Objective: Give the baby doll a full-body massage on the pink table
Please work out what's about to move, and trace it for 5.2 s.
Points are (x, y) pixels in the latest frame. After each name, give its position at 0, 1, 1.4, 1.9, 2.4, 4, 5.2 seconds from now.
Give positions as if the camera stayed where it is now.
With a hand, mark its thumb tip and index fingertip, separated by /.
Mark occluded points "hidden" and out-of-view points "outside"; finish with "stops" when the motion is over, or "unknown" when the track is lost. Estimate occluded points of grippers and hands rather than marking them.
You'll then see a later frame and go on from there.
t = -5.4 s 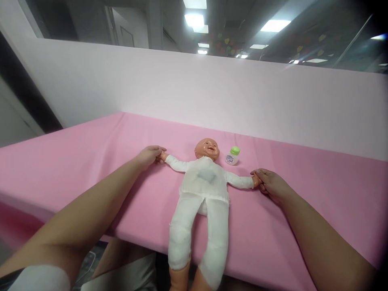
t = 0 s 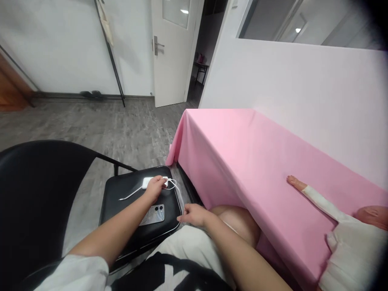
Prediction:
white power bank: (155, 183) (156, 182) (160, 179) (157, 173) (155, 180) stops
white cable with yellow tag: (180, 198) (189, 200) (192, 192) (200, 183) (201, 191) (301, 265) (254, 219)
left hand: (168, 179)/(165, 185) (156, 191)/(159, 178) (159, 181)/(159, 179) (158, 176)/(159, 166) (191, 181)/(194, 178) unknown
right hand: (179, 218)/(185, 217) (194, 195)/(194, 204) (197, 192)/(196, 201) (201, 191)/(199, 197) (209, 202)/(205, 190) outside outside

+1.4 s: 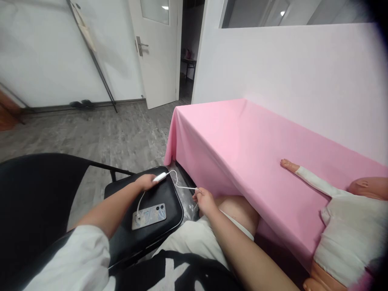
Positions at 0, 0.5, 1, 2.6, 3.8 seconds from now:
white power bank: (157, 179) (153, 175) (149, 180) stops
white cable with yellow tag: (189, 188) (196, 179) (196, 186) (283, 243) (239, 205)
left hand: (157, 182)/(157, 180) (155, 176)/(155, 168) (186, 177)/(190, 175) unknown
right hand: (195, 187)/(195, 197) (198, 186)/(197, 193) (204, 196)/(199, 185) outside outside

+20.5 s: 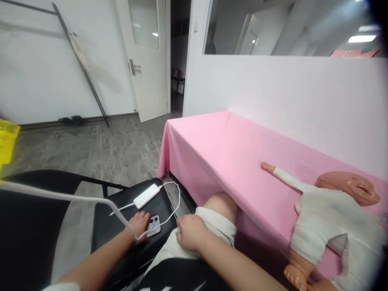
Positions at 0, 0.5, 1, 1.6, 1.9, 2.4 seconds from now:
smartphone with patterned case: (147, 228) (158, 221) (146, 220) (157, 229) (165, 224) (174, 206)
left hand: (145, 242)/(149, 222) (159, 230)/(159, 218) (145, 232)/(146, 215) (160, 230)/(163, 229) (140, 207)/(143, 213) (140, 200)/(141, 198)
right hand: (177, 236)/(180, 229) (168, 236)/(169, 215) (174, 225)/(175, 211) (171, 231)/(172, 225) (171, 218)/(176, 217) (181, 202)/(182, 204)

